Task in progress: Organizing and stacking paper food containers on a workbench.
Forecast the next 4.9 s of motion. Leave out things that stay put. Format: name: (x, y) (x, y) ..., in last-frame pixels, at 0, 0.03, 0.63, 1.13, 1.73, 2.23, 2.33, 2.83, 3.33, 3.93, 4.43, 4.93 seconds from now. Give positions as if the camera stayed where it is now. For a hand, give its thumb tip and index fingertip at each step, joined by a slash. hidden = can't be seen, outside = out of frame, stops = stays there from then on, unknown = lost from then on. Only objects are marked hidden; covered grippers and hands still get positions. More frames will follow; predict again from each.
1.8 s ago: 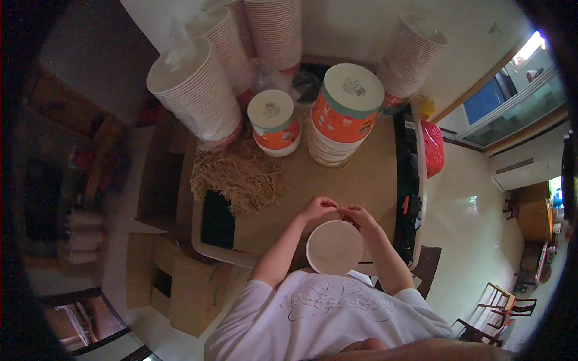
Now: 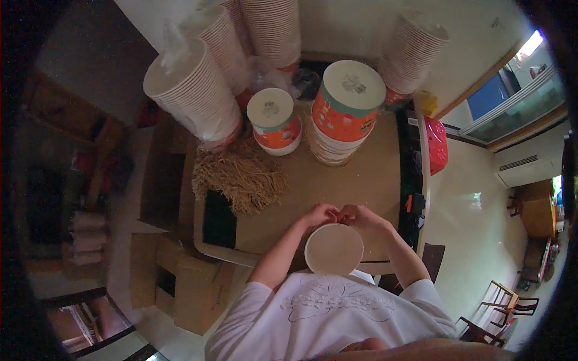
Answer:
orange and white paper bucket: (334, 250) (334, 250) (334, 249) (333, 250) (334, 249) (333, 253) (334, 251) (331, 216) (329, 224) (318, 231) (319, 231) (316, 217)
piece of brown twine: (338, 219) (338, 219) (339, 219) (337, 221) (338, 220) (338, 224) (337, 221) (318, 226) (302, 222) (339, 234) (331, 225) (335, 230)
left hand: (337, 220)/(339, 216) (337, 220)/(339, 217) (336, 213)/(338, 213) (336, 217)/(337, 217) (336, 221)/(335, 219) (336, 219)/(336, 218) (334, 217)/(334, 216) (314, 224)/(315, 225) (301, 223)/(301, 220) (340, 249)/(341, 246) (324, 252)/(325, 248) (313, 232)/(311, 231)
right hand: (343, 223)/(339, 220) (343, 223)/(339, 220) (343, 219)/(340, 215) (343, 222)/(341, 221) (346, 221)/(341, 219) (346, 226)/(340, 225) (346, 225)/(341, 224) (355, 198)/(356, 197) (349, 237)/(355, 232) (342, 222)/(336, 229) (335, 205)/(328, 212) (346, 231)/(344, 227)

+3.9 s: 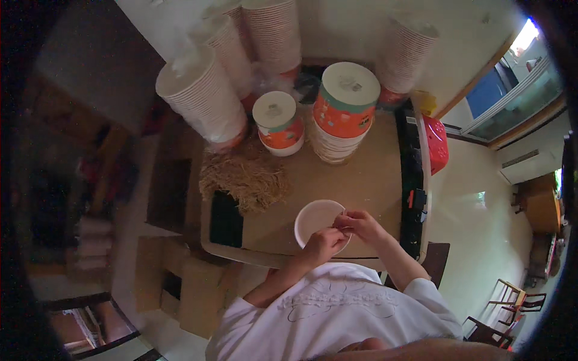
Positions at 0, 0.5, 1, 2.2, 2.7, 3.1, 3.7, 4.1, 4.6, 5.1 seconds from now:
orange and white paper bucket: (322, 225) (322, 225) (319, 210) (334, 207) (335, 218) (340, 237) stops
piece of brown twine: (341, 227) (334, 218) (338, 223) (349, 226) (349, 230) (350, 226) (335, 231) (337, 227) (335, 222) (334, 217)
left hand: (343, 241)/(344, 239) (328, 245)/(328, 241) (316, 225)/(315, 224) (331, 219)/(334, 216) (332, 217)/(335, 212) (332, 215)/(333, 210) (324, 213)/(324, 210) (336, 223)/(334, 223) (327, 204)/(327, 202) (329, 209)/(333, 208)
right hand: (344, 215)/(338, 222) (337, 199)/(331, 206) (348, 224)/(346, 219) (357, 236)/(357, 232) (355, 238)/(355, 233) (356, 229)/(353, 225) (339, 228)/(334, 230) (338, 230)/(335, 227) (339, 220)/(337, 220) (337, 221)/(335, 218)

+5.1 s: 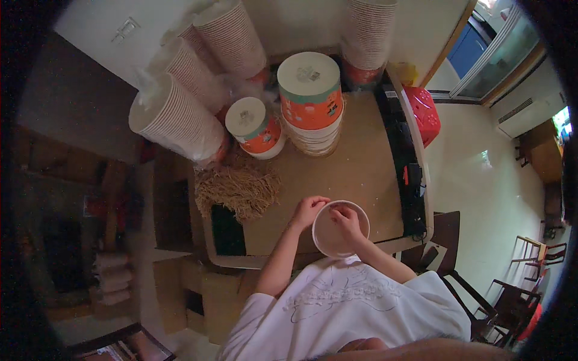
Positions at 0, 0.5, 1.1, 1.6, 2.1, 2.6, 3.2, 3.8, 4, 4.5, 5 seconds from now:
orange and white paper bucket: (340, 229) (341, 230) (343, 231) (341, 231) (343, 231) (324, 236) (335, 237) stops
left hand: (323, 203)/(327, 200) (323, 204)/(327, 202) (324, 207)/(326, 206) (322, 194)/(323, 193) (331, 213)/(330, 208) (334, 218)/(335, 215) (327, 204)/(329, 204) (326, 207)/(330, 206) (329, 209)/(332, 206) (327, 203)/(330, 206) (327, 201)/(330, 203)
right hand: (334, 213)/(332, 210) (333, 212)/(331, 210) (332, 213)/(330, 212) (338, 204)/(338, 200) (326, 197)/(328, 199) (332, 204)/(332, 203) (333, 205)/(333, 205) (333, 202)/(333, 204) (333, 198)/(331, 201) (334, 203)/(333, 203) (336, 207)/(334, 204)

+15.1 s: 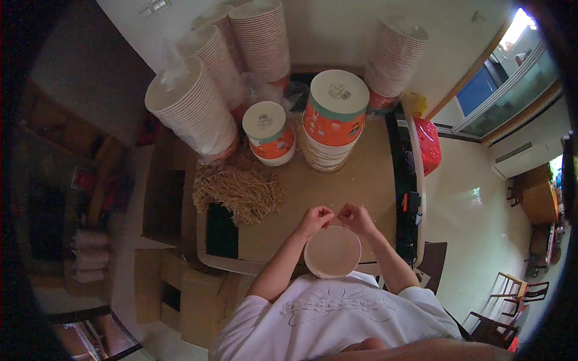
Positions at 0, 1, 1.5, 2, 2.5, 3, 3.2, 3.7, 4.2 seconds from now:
left hand: (332, 215)/(332, 216) (322, 215)/(320, 216) (334, 221)/(334, 216) (333, 218)/(332, 217) stops
right hand: (339, 218)/(339, 215) (344, 221)/(343, 223) (343, 224)/(341, 226) (339, 220)/(336, 223) (339, 221)/(338, 225) (339, 219)/(337, 223) (343, 217)/(341, 221) (339, 219)/(337, 224) (340, 220)/(338, 226)

